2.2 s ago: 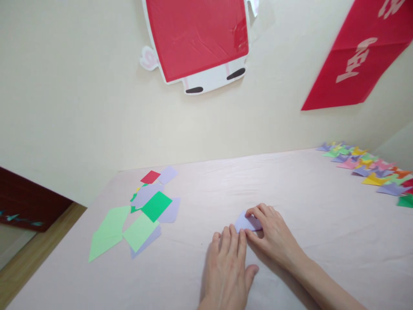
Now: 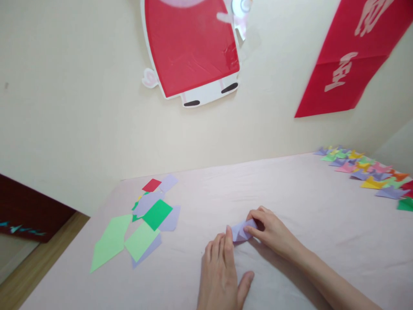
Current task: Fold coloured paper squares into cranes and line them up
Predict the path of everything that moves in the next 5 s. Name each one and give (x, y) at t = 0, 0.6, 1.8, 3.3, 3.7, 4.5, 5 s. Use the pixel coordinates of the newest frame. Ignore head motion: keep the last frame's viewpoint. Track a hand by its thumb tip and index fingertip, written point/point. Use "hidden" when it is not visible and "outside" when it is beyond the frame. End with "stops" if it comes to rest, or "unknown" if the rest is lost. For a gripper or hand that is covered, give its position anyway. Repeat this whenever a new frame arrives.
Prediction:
left hand: (245, 268)/(234, 233) (265, 289)/(246, 241) (266, 286)/(247, 240) (256, 281)/(246, 241) (256, 281)/(242, 244) (231, 245)/(233, 220) (239, 239)/(243, 238)
right hand: (247, 225)/(250, 230) (245, 221)/(245, 226) (245, 222)/(244, 227) (266, 237)/(248, 216) (259, 233)/(247, 219) (262, 241)/(253, 232) (256, 257)/(249, 242)

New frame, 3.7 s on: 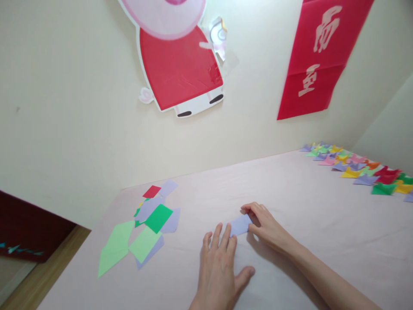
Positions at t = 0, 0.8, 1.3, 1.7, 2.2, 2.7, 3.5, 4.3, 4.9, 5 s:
lavender origami paper: (239, 226) (239, 229) (241, 230) (243, 239) (243, 240) (234, 235) (234, 232) stops
left hand: (251, 268)/(238, 238) (227, 239)/(228, 216) (235, 232)/(238, 231) (229, 240)/(240, 236) (243, 264)/(242, 246) (232, 255)/(229, 228) (258, 276)/(240, 240) (260, 275)/(241, 238) stops
right hand: (252, 226)/(242, 214) (255, 232)/(246, 225) (249, 246)/(243, 234) (263, 250)/(245, 246) (256, 251)/(244, 242) (236, 225)/(237, 227) (236, 223)/(235, 224) (238, 220)/(234, 220) (239, 225)/(236, 225) (240, 229)/(236, 226)

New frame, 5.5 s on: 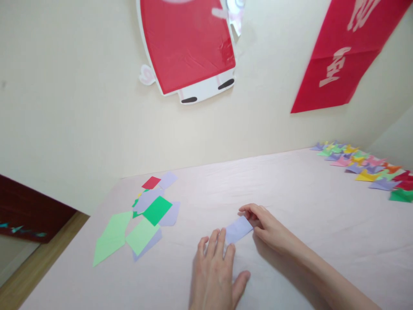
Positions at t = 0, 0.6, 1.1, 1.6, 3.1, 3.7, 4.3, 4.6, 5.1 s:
lavender origami paper: (237, 230) (232, 233) (234, 233) (235, 196) (227, 200) stops
left hand: (246, 270)/(234, 249) (216, 267)/(217, 257) (228, 245)/(228, 228) (235, 205)/(232, 205) (232, 204)/(218, 182) (230, 201)/(227, 193) (229, 196)/(223, 192) stops
right hand: (260, 231)/(240, 215) (244, 235)/(234, 220) (250, 234)/(243, 227) (240, 195)/(241, 204) (236, 200)/(231, 196) (235, 199)/(231, 201) (232, 202)/(233, 203) (232, 201)/(234, 203) (234, 200)/(235, 204)

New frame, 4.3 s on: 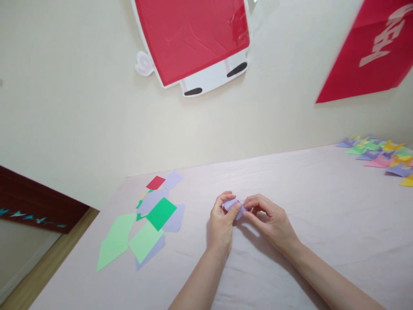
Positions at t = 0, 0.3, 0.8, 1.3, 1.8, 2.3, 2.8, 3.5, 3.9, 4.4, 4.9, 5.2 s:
lavender origami paper: (234, 208) (234, 209) (236, 208) (240, 202) (245, 204) (244, 206) (245, 211) (243, 216) (241, 207) (247, 208) (246, 210) (247, 213)
left hand: (240, 204)/(233, 198) (240, 202)/(232, 197) (242, 203)/(232, 196) (239, 205)/(241, 209) (239, 210)/(240, 211) (241, 211)/(244, 212) (245, 213)/(246, 213) (239, 207)/(241, 213) (245, 209)/(245, 211) (248, 212)/(247, 216) (248, 211)/(246, 219) (248, 210)/(248, 222)
right hand: (243, 211)/(245, 212) (244, 210)/(246, 211) (246, 208)/(248, 212) (253, 205)/(253, 209) (251, 208)/(245, 202) (248, 210)/(243, 209) (247, 208)/(247, 211) (245, 208)/(244, 211) (247, 205)/(249, 207) (251, 201)/(251, 205) (247, 205)/(247, 209) (248, 204)/(248, 208)

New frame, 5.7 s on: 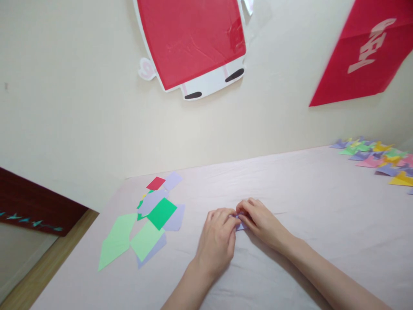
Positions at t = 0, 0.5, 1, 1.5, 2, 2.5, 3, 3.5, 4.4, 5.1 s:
left hand: (233, 226)/(241, 223) (234, 233)/(245, 229) (234, 237)/(249, 231) (237, 242)/(246, 244) (239, 244)/(249, 239) (240, 247)/(251, 236) (242, 246)/(251, 237) (243, 245)/(251, 238) (240, 248)/(252, 239) (238, 248)/(245, 223)
right hand: (242, 214)/(238, 215) (248, 216)/(237, 214) (255, 224)/(248, 226) (250, 222)/(251, 228) (249, 219)/(249, 225) (248, 220)/(249, 224) (247, 219)/(249, 224) (247, 219)/(248, 223) (256, 215)/(247, 214) (254, 241)/(242, 216)

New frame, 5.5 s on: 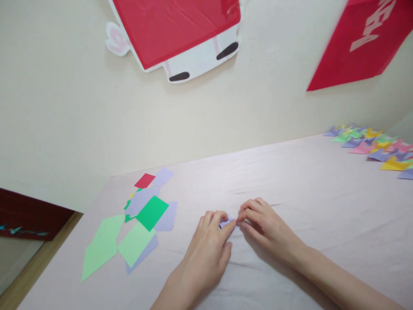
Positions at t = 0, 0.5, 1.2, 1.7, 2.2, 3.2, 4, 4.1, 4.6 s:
left hand: (226, 242)/(239, 224) (226, 228)/(228, 223) (227, 233)/(228, 231) (224, 236)/(226, 231) (220, 226)/(224, 231) (219, 227)/(224, 224) stops
right hand: (245, 222)/(237, 225) (236, 230)/(226, 225) (235, 226)/(228, 228) (233, 224)/(229, 227) (232, 222)/(231, 227) (230, 219)/(231, 223) (230, 223)/(229, 221) (230, 223)/(229, 221) (237, 217)/(229, 220)

